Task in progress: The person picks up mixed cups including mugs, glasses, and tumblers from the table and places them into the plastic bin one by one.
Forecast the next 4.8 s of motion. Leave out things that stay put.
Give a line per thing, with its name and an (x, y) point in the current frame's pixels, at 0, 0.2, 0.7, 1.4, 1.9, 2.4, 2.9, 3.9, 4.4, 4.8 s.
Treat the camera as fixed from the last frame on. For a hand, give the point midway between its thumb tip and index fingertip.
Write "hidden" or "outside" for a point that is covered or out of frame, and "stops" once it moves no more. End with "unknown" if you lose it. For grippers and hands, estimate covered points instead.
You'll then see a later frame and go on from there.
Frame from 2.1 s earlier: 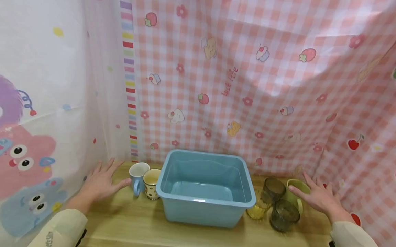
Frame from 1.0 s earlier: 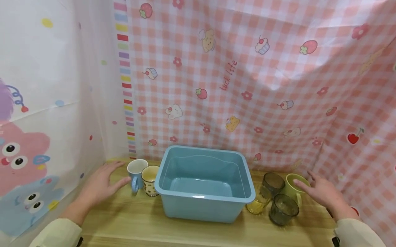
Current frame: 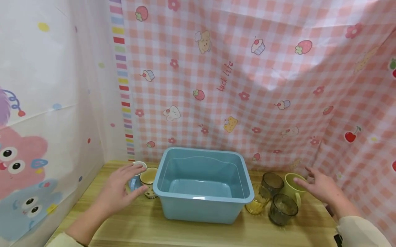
left hand: (149, 176) (152, 178) (156, 181) (160, 185) (160, 188) (161, 190) (160, 193) stops
right hand: (295, 169) (297, 169) (292, 169) (285, 169) (276, 172) (267, 178) (259, 183) (249, 190) stops

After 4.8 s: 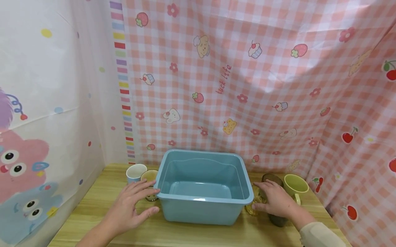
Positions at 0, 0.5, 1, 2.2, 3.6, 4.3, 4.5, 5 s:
yellow translucent glass: (256, 200) (256, 200) (257, 199) (261, 194) (266, 190) (268, 187) stops
right hand: (249, 192) (250, 192) (250, 190) (256, 183) (260, 177) stops

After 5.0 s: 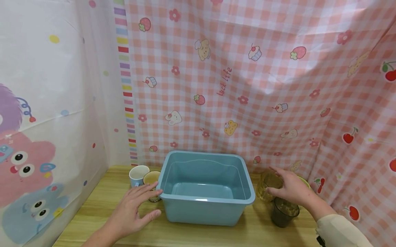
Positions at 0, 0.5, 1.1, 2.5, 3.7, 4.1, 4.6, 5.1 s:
yellow translucent glass: (269, 187) (270, 185) (271, 182) (272, 171) (267, 166) (264, 164) (261, 162) (255, 161)
right hand: (263, 175) (264, 173) (264, 170) (267, 159) (262, 155) (259, 154) (255, 152) (250, 150)

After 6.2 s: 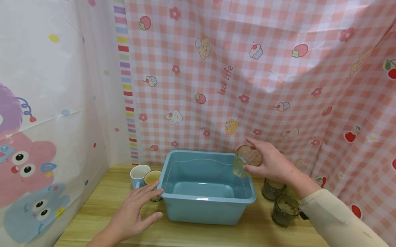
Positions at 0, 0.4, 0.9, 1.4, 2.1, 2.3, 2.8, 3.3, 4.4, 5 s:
yellow translucent glass: (246, 161) (243, 162) (237, 166) (231, 169) (225, 173) (223, 174) (219, 179) (215, 182) (208, 184) (203, 184)
right hand: (242, 151) (239, 152) (233, 156) (228, 159) (221, 163) (220, 164) (215, 168) (210, 173) (203, 175) (199, 176)

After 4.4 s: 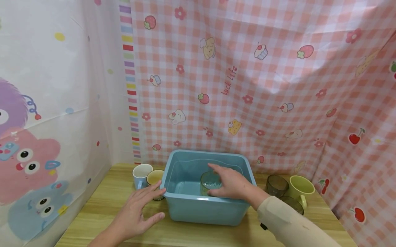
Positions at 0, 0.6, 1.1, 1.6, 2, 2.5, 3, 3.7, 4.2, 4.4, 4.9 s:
yellow translucent glass: (211, 184) (206, 184) (201, 185) (197, 186) (195, 186) (193, 187) (192, 188) (192, 189) stops
right hand: (206, 175) (201, 176) (196, 177) (192, 177) (191, 178) (189, 179) (189, 180) (190, 182) (192, 184) stops

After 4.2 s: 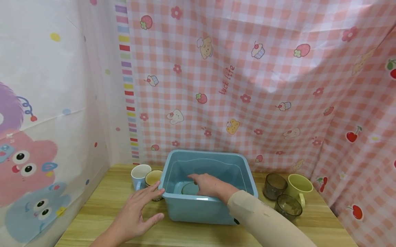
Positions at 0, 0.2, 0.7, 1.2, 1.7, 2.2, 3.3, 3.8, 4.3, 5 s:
yellow translucent glass: (191, 190) (191, 190) (189, 191) (180, 191) stops
right hand: (190, 183) (191, 184) (191, 186) (185, 185) (185, 185) (187, 184) (190, 170) (196, 164) (203, 161) (222, 157)

